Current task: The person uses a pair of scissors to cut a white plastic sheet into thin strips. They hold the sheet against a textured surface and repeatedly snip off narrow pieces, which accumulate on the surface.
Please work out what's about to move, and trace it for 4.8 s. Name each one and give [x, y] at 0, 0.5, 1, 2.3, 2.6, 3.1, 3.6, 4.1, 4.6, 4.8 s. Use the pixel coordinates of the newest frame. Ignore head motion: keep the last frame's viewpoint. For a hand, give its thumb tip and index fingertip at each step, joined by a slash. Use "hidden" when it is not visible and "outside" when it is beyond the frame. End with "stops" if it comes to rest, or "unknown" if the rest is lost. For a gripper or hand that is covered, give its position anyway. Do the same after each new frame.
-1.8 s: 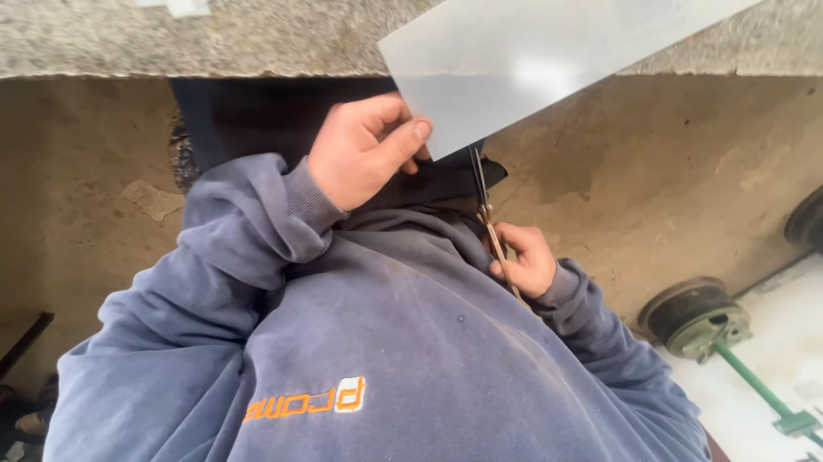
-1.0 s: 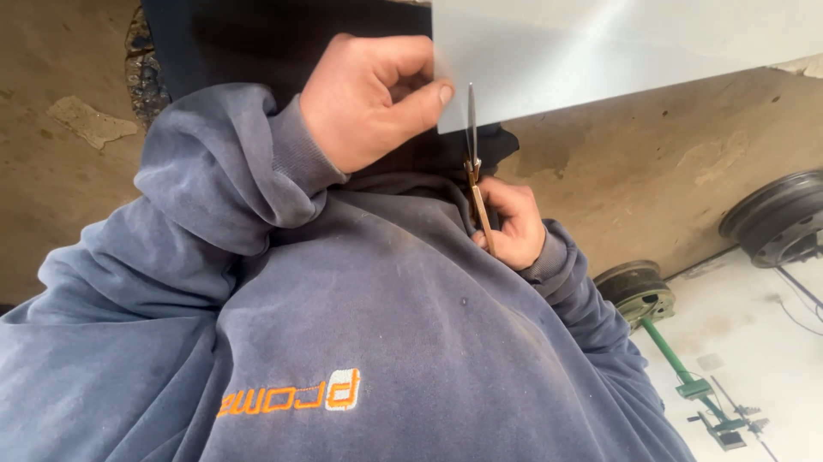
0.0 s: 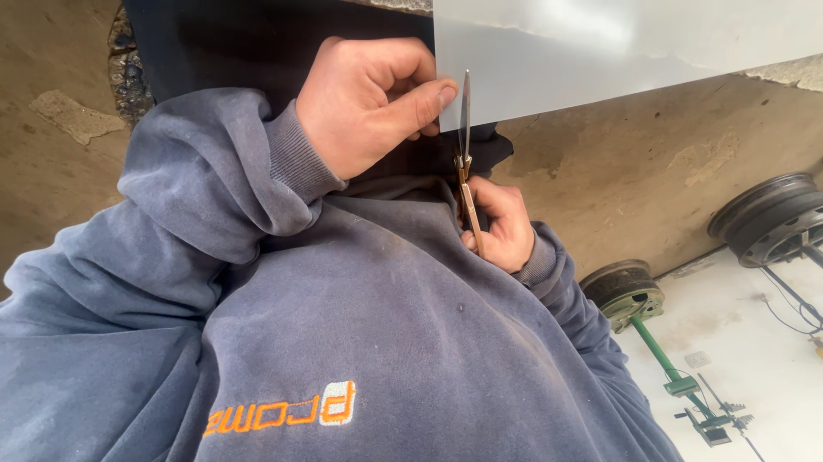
brass-handled scissors: [463, 163] [464, 164] [466, 164] [474, 164] [475, 169] [517, 178] outside [493, 215] [454, 161] [453, 159]
white translucent plastic sheet: [617, 46] [617, 45] [613, 40] [619, 73] [627, 72] [662, 74] [674, 54] [629, 21] [575, 29] [568, 28]
left hand: [451, 90]/[442, 105] [451, 95]/[446, 109] [452, 98]/[446, 111] [446, 101]/[446, 112] [446, 102]/[443, 114] [241, 2]/outside [436, 127]/[425, 112] [424, 83]/[427, 95] [428, 100]/[424, 104] [430, 101]/[428, 103]
right hand: [463, 242]/[460, 208] [461, 237]/[464, 215] [460, 227]/[460, 217] [461, 230]/[463, 213] [461, 224]/[462, 212] [498, 234]/[509, 214] [679, 117]/outside [498, 274]/[486, 242] [453, 237]/[456, 209] [453, 236]/[455, 205]

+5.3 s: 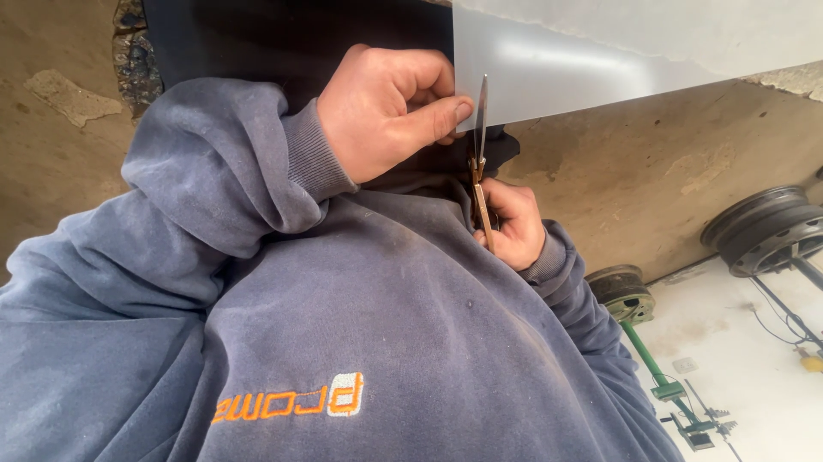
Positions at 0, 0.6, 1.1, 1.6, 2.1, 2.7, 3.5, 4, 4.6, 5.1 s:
brass-handled scissors: [477, 166] [477, 167] [479, 168] [480, 173] [484, 168] [489, 162] [753, 31] [485, 205] [465, 155] [470, 154]
white translucent plastic sheet: [630, 46] [619, 44] [612, 50] [609, 54] [623, 61] [650, 51] [746, 80] [668, 34] [622, 39] [621, 39]
left hand: [467, 107]/[461, 113] [462, 109]/[459, 117] [457, 107]/[449, 116] [456, 95]/[454, 104] [454, 120]/[461, 127] [457, 122]/[466, 126] [444, 141]/[435, 122] [434, 101]/[428, 110] [449, 103]/[443, 110] [453, 105]/[445, 115]
right hand: [472, 242]/[474, 209] [467, 227]/[469, 209] [470, 231]/[473, 214] [472, 232]/[477, 218] [472, 231]/[479, 221] [475, 226]/[482, 221] [662, 160]/[644, 85] [491, 270]/[484, 238] [463, 231]/[464, 204] [466, 232]/[466, 203]

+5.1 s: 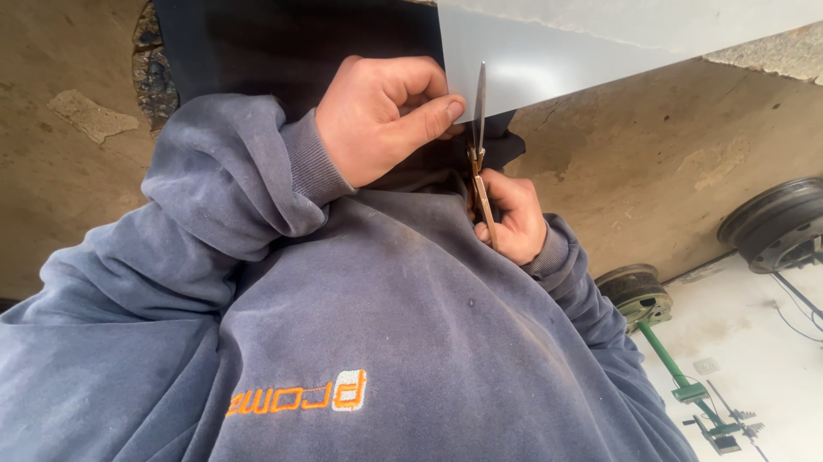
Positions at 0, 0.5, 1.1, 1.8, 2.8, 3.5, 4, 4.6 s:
brass-handled scissors: [477, 157] [475, 158] [475, 159] [478, 164] [479, 165] [483, 156] [547, 128] outside
white translucent plastic sheet: [617, 36] [613, 39] [611, 42] [607, 46] [604, 45] [628, 60] outside outside
thin white plastic strip: hidden hidden hidden hidden hidden [455, 135] [374, 21] outside
left hand: [457, 108]/[451, 118] [454, 110]/[454, 116] [452, 113]/[458, 117] [448, 122]/[453, 124] [442, 114]/[456, 125] [453, 141]/[453, 159] [360, 37]/[351, 36] outside/[265, 38]
right hand: [476, 233]/[475, 205] [471, 233]/[473, 207] [469, 224]/[475, 212] [473, 227]/[477, 219] [470, 228]/[477, 220] [471, 224]/[479, 215] [519, 211]/[519, 186] [642, 131]/[617, 85]

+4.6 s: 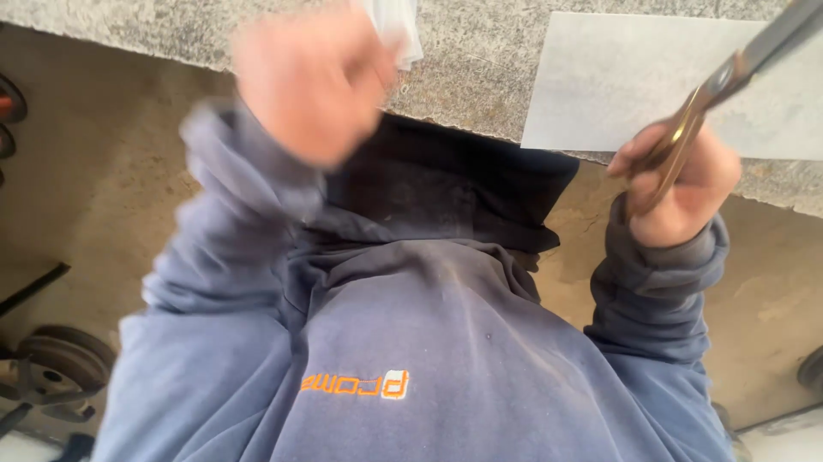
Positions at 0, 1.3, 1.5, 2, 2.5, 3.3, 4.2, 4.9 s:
brass-handled scissors: [720, 81] [517, 223] [515, 221] [518, 220] [520, 221] [524, 223] [527, 230] [530, 221]
white translucent plastic sheet: [682, 85] [634, 139] [641, 138] [646, 141] [644, 142] [649, 140] [651, 151] [675, 134]
left hand: [439, 90]/[394, 109] [509, 173]/[510, 178] [507, 172]/[507, 179] [511, 174]/[508, 179] [509, 176]/[507, 183] [509, 180]/[511, 185] [509, 183]/[509, 192] [512, 198]/[515, 202]
right hand: [644, 182]/[633, 156] [507, 280]/[511, 265] [504, 277]/[511, 261] [507, 276]/[511, 261] [508, 277]/[513, 264] [510, 276]/[515, 268] [515, 279]/[520, 273] [517, 282]/[519, 270]

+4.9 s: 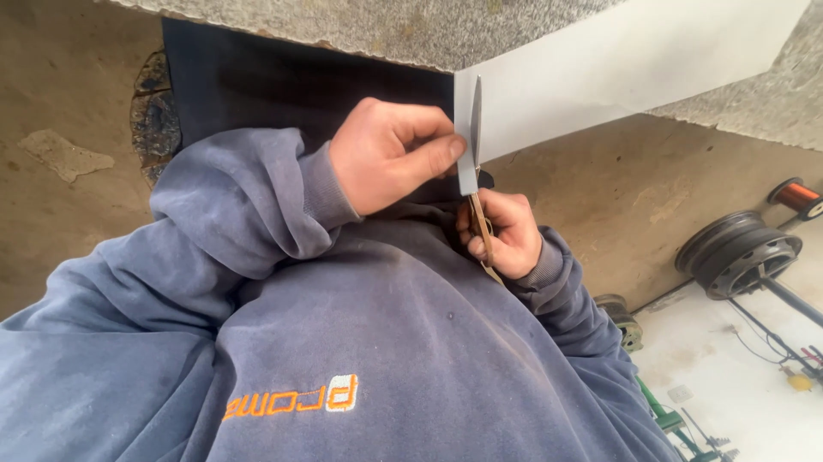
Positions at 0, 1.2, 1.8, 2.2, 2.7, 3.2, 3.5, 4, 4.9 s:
brass-handled scissors: [476, 173] [468, 159] [500, 160] [774, 31] [480, 195] [438, 170] [442, 134] [434, 93] [430, 106]
white translucent plastic sheet: [630, 62] [634, 18] [633, 34] [619, 19] [550, 31] [581, 53] [611, 18] outside outside
thin white plastic strip: hidden [432, 123] [52, 130] [60, 100] [82, 18] [82, 18] [82, 18] hidden hidden
left hand: [461, 149]/[462, 153] [441, 97]/[438, 109] [53, 139]/[55, 143] [247, 110]/[237, 104] [397, 108]/[407, 119] [415, 107]/[413, 116] [429, 68]/[430, 75] [428, 3]/[429, 18] [429, 18]/[425, 28]
right hand: [469, 243]/[467, 228] [457, 223]/[463, 216] [499, 238]/[486, 217] [639, 191]/[691, 69] [478, 262]/[472, 234] [432, 237]/[439, 218] [433, 216]/[430, 191] [430, 184]/[420, 167] [420, 191]/[416, 172]

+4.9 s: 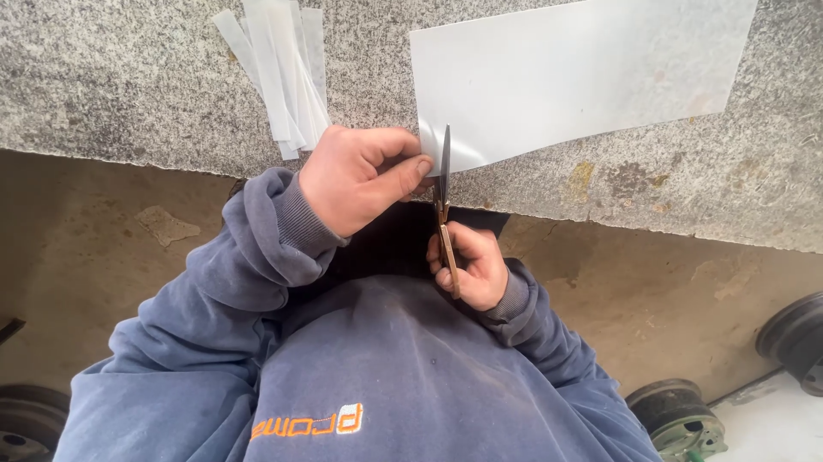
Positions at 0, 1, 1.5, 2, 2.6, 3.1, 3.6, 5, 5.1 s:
brass-handled scissors: [442, 208] [443, 203] [444, 204] [451, 195] [449, 194] [446, 189] [439, 187] [678, 218] [666, 244]
white translucent plastic sheet: [579, 71] [553, 64] [550, 86] [558, 94] [549, 97] [546, 85] [578, 56] [572, 89] [561, 107]
thin white plastic strip: hidden hidden hidden hidden [428, 166] [425, 171] [401, 150] [303, 28] [303, 28]
left hand: [424, 164]/[425, 167] [412, 158]/[419, 156] [408, 142]/[408, 145] [417, 157]/[421, 156] [411, 131]/[410, 144] [407, 138]/[406, 155] [386, 117]/[386, 131] [479, 280]/[507, 248] [485, 260]/[497, 231]
right hand: [435, 276]/[436, 258] [437, 268]/[440, 261] [439, 273]/[442, 265] [441, 269]/[445, 258] [437, 265]/[445, 259] [432, 260]/[440, 254] [436, 256]/[442, 251] [598, 207]/[636, 177] [591, 225]/[622, 191]

